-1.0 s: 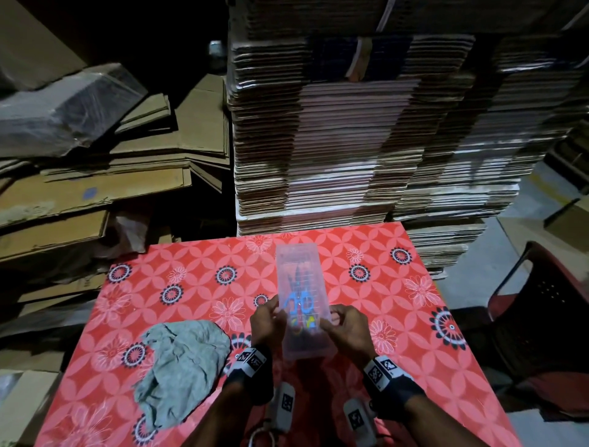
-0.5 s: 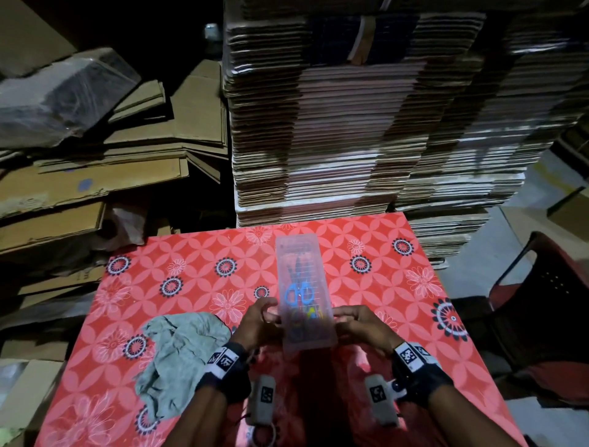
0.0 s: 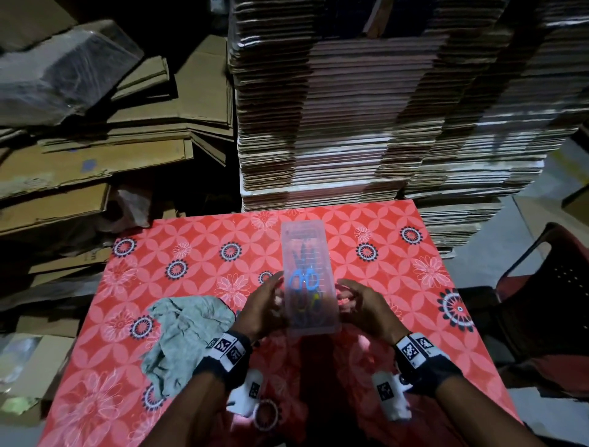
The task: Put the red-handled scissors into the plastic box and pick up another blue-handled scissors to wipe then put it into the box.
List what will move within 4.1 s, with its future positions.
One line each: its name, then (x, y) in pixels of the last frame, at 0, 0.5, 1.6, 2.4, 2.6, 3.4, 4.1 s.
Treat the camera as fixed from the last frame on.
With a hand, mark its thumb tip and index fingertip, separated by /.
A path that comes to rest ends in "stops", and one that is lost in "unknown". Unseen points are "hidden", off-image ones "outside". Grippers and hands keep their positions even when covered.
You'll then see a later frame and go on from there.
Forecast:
left hand: (297, 316)/(287, 280) (294, 332)/(285, 264) (294, 286)/(288, 233) (290, 289)/(287, 228) (297, 305)/(282, 238) (290, 325)/(293, 255) (286, 304)/(267, 260)
right hand: (339, 319)/(328, 287) (319, 323)/(323, 274) (317, 291)/(319, 234) (320, 282)/(320, 225) (331, 296)/(327, 235) (336, 328)/(329, 263) (285, 287)/(306, 245)

